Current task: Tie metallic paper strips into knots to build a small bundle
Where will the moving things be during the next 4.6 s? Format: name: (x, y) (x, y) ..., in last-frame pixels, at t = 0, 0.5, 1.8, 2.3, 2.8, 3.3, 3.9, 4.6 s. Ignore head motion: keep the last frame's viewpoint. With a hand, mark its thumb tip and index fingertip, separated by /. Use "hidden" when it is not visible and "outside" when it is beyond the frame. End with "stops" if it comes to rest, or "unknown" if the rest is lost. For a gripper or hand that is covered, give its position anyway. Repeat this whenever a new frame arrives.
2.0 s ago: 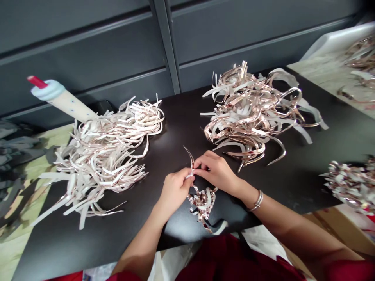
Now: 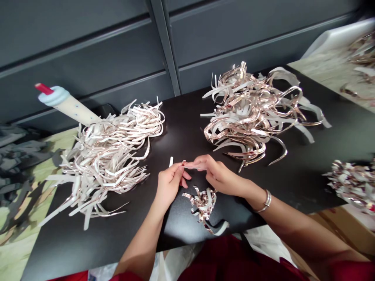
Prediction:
metallic paper strip: (183, 164) (183, 164) (144, 146) hidden hidden hidden hidden hidden
metallic paper strip: hidden hidden hidden hidden (177, 136) (176, 139) (172, 162) (168, 169)
small bundle of metallic strips: (203, 205) (203, 205) (199, 219) (204, 205) stops
left hand: (184, 166)/(189, 167) (181, 166)/(186, 166) (147, 158)/(149, 153) (163, 161)/(168, 156) (184, 169)/(187, 162) (181, 167)/(187, 164) (174, 162)/(182, 165) (193, 171)/(190, 179)
right hand: (209, 174)/(191, 164) (219, 164)/(207, 158) (189, 225)/(175, 209) (220, 150)/(210, 142) (207, 150)/(202, 148) (179, 146)/(175, 134) (186, 170)/(189, 173) (196, 173)/(189, 175)

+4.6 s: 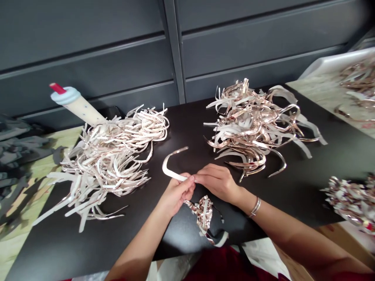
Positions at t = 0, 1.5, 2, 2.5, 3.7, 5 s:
metallic paper strip: (172, 174) (192, 210) (189, 207) (177, 211) (190, 167) (184, 170)
left hand: (197, 178)/(192, 186) (196, 180)/(201, 183) (194, 178)/(198, 186) (194, 177)/(196, 188) (190, 179)/(191, 188) (198, 184)/(191, 170)
right hand: (200, 180)/(192, 181) (199, 175)/(196, 180) (199, 176)/(196, 179) (198, 173)/(198, 178) (204, 167)/(200, 174) (200, 179)/(191, 174)

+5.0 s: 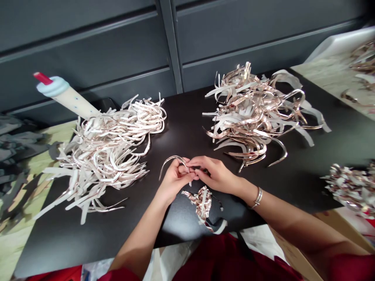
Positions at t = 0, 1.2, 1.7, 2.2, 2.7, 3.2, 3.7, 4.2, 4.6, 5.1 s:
metallic paper strip: (182, 162) (183, 165) (189, 165) (191, 165) (184, 166) (183, 164) (178, 164) (153, 159) (146, 146) (145, 145)
small bundle of metallic strips: (203, 203) (203, 203) (203, 203) (203, 203) (203, 203) (203, 203) (203, 203) (203, 203) (203, 210) (192, 210)
left hand: (197, 175)/(189, 162) (191, 181)/(188, 169) (192, 174)/(189, 181) (194, 173)/(193, 181) (193, 174)/(186, 156) (193, 170)/(192, 161) (188, 165)/(191, 169) (173, 168)/(186, 161) (141, 155)/(142, 147) (154, 154)/(152, 146)
right hand: (198, 170)/(189, 165) (212, 166)/(201, 158) (190, 174)/(194, 170) (195, 166)/(193, 168) (192, 173)/(184, 170) (199, 171)/(185, 163) (205, 173)/(185, 164) (223, 153)/(210, 143) (195, 201)/(188, 203) (182, 230)/(170, 199)

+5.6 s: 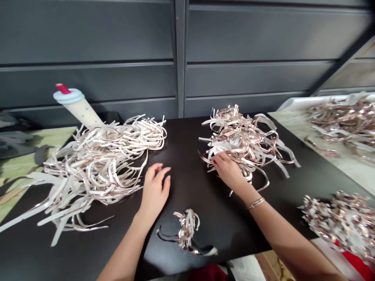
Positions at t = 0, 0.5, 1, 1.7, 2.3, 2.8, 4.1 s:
metallic paper strip: (204, 158) (193, 176) (183, 198) (177, 192) (175, 186) (187, 184) hidden
small bundle of metallic strips: (187, 229) (187, 229) (187, 229) (187, 229) (187, 229) (187, 229) (190, 219)
left hand: (167, 176)/(170, 169) (187, 187)/(189, 183) (177, 175)/(175, 186) (169, 169)/(166, 179) (189, 187)/(192, 194) (177, 183)/(180, 185) (186, 181)/(186, 186)
right hand: (216, 162)/(212, 162) (199, 181)/(198, 183) (203, 181)/(197, 181) (201, 187)/(195, 187) (203, 192)/(193, 190) (211, 182)/(206, 173) (176, 265)/(164, 256)

